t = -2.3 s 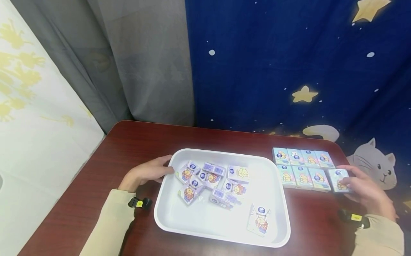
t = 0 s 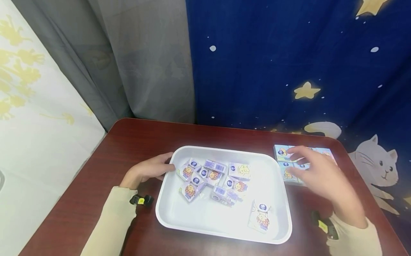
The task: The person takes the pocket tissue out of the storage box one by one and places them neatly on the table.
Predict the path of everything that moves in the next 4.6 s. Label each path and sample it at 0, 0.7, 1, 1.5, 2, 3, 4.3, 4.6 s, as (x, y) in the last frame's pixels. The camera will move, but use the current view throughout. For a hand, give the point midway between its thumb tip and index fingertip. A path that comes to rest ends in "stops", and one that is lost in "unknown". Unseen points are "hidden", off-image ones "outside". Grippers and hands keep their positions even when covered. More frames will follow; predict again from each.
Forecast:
purple tissue pack with white cartoon: (223, 196) (223, 196) (222, 194) (225, 192) (241, 190) (291, 180) (293, 200) (294, 200)
right hand: (284, 161) (224, 197) (222, 204) (224, 204) (238, 185) (291, 174) (295, 193) (291, 196)

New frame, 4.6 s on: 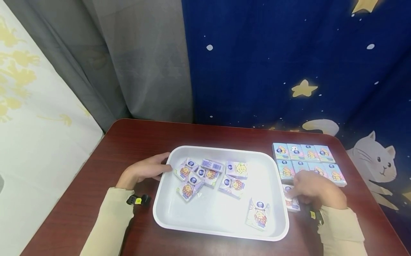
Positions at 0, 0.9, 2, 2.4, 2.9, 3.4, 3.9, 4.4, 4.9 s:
purple tissue pack with yellow cartoon: (212, 166) (212, 166) (208, 167) (211, 163) (221, 159) (250, 163) (274, 171) (297, 179) (314, 191)
right hand: (289, 194) (289, 175) (202, 169) (205, 167) (218, 156) (242, 155) (270, 162) (289, 168) (309, 183)

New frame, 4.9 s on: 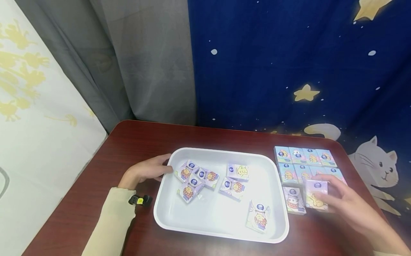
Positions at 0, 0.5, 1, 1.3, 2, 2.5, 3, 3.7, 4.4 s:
purple tissue pack with yellow cartoon: (316, 195) (316, 204) (314, 202) (314, 202) (312, 200) stops
right hand: (311, 187) (311, 196) (311, 197) (314, 197) (310, 192) (264, 171) (228, 184) (225, 191) (229, 187)

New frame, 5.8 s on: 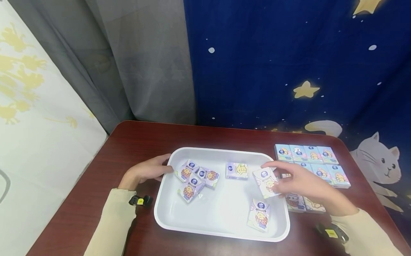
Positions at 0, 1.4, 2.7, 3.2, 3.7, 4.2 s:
purple tissue pack with orange cartoon: (268, 182) (339, 201) (330, 200) stops
right hand: (264, 179) (334, 193) (317, 186) (266, 195) (255, 212) (249, 209)

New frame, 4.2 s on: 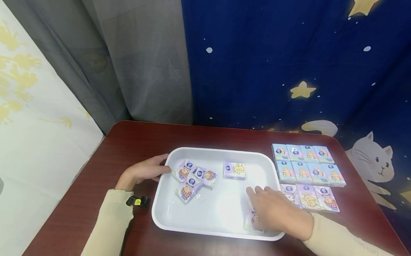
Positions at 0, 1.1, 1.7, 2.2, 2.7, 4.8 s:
purple tissue pack with orange cartoon: (254, 214) (259, 205) (274, 194) (294, 191) (321, 194) hidden
right hand: (247, 208) (249, 199) (268, 189) (291, 183) (319, 187) unknown

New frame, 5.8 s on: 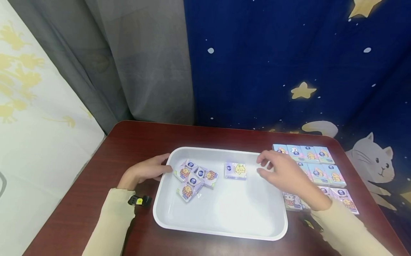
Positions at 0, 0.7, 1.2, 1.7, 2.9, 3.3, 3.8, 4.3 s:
purple tissue pack with yellow cartoon: (236, 170) (235, 170) (234, 172) (234, 176) (241, 176) (253, 177) (276, 180) (291, 194)
right hand: (254, 167) (230, 166) (228, 169) (229, 173) (235, 174) (247, 174) (272, 176) (290, 190)

